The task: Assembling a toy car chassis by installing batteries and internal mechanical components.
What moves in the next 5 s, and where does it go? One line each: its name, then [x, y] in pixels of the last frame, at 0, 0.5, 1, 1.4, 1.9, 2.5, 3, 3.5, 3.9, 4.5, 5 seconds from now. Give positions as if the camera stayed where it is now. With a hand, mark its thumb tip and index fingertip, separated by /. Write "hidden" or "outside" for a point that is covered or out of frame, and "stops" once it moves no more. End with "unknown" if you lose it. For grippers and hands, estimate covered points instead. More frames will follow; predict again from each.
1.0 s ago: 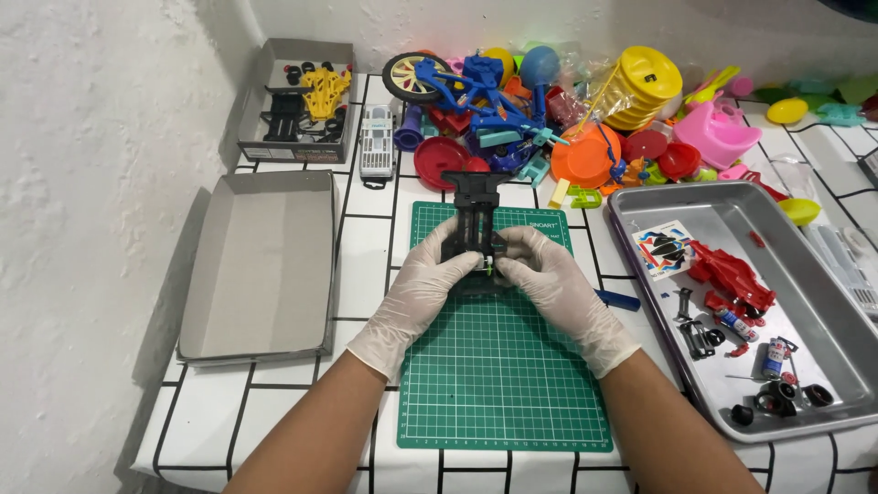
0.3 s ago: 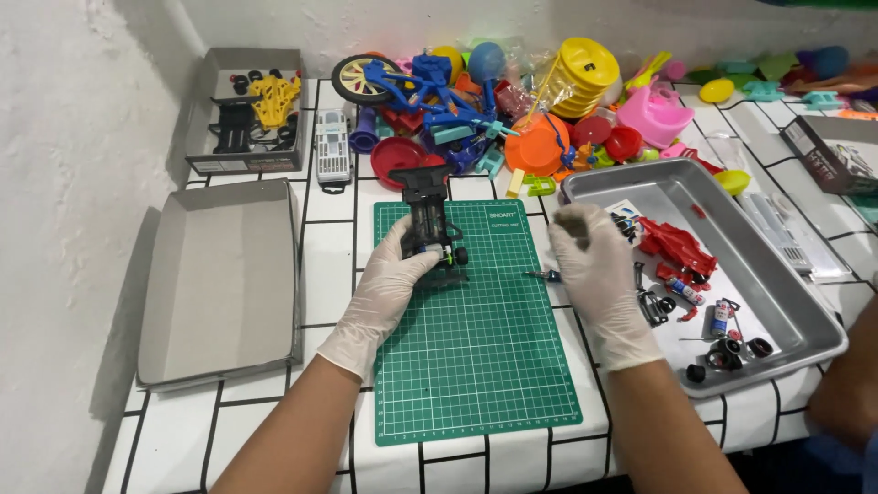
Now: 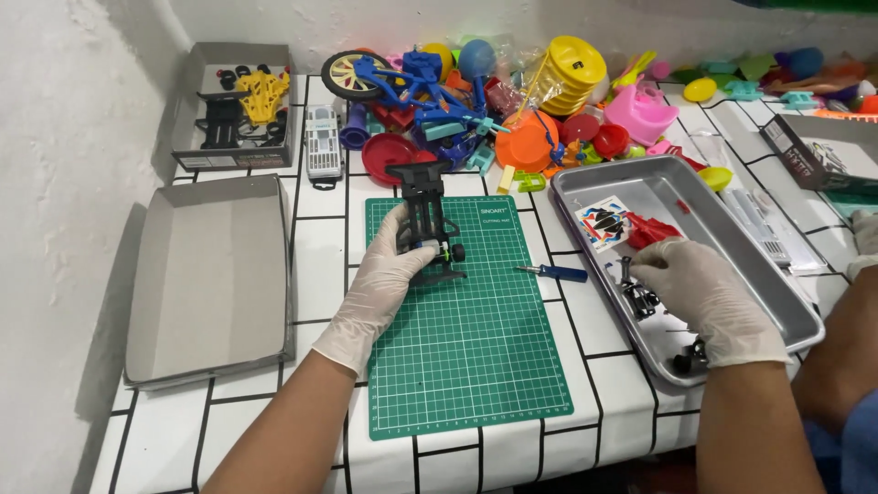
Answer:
black toy car chassis: [427, 221] [428, 223] [430, 220] [431, 218] [433, 218] [414, 216] [400, 209] [441, 235] [449, 248] [441, 239] [436, 232]
small black plastic retaining clip: [626, 270] [622, 276] [451, 222] [447, 245] [443, 270] [439, 296] [441, 295] [466, 225] [452, 236] [442, 238] hidden
left hand: [437, 246]/[424, 200] [435, 250]/[420, 201] [443, 249]/[426, 203] [442, 246]/[426, 202] [445, 248]/[430, 204] [433, 238]/[414, 203] [421, 230]/[397, 192] [459, 266]/[449, 220] [468, 276]/[463, 225] [460, 270]/[454, 218] [447, 259]/[443, 209]
right hand: [636, 273]/[633, 267] [627, 270]/[631, 274] [458, 218]/[453, 218] [443, 218]/[437, 219] [443, 221]/[443, 222] [461, 270]/[463, 242] [450, 295]/[444, 280] [472, 226]/[477, 212] [456, 231]/[458, 235] [444, 246]/[451, 236] [449, 252]/[446, 247]

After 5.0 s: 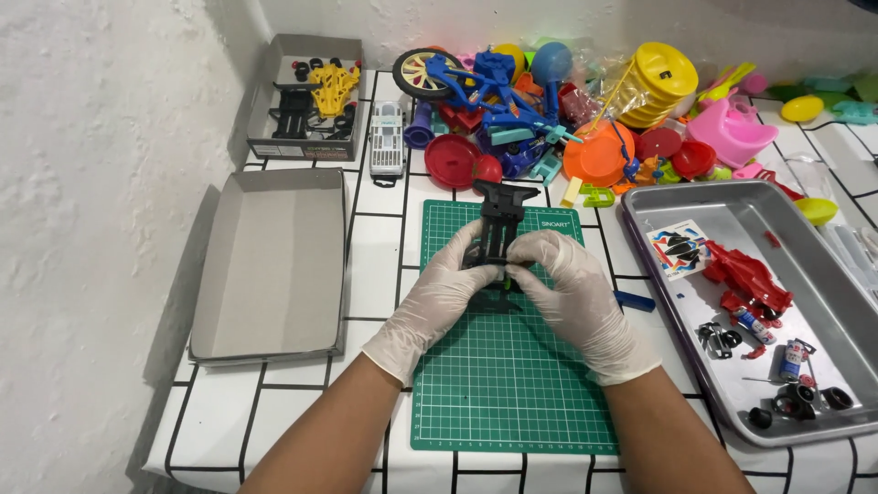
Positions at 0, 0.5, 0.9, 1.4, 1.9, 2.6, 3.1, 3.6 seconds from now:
left hand: [507, 272]/[507, 220] [506, 262]/[498, 213] [499, 261]/[492, 213] [514, 272]/[509, 218] [504, 236]/[508, 222] [502, 241]/[504, 234] [501, 236]/[502, 233] [493, 247]/[500, 237]
right hand: [510, 266]/[508, 261] [501, 275]/[501, 260] [498, 276]/[497, 260] [508, 254]/[507, 246] [509, 253]/[505, 245] [503, 253]/[513, 228] [507, 253]/[514, 245] [512, 250]/[505, 246]

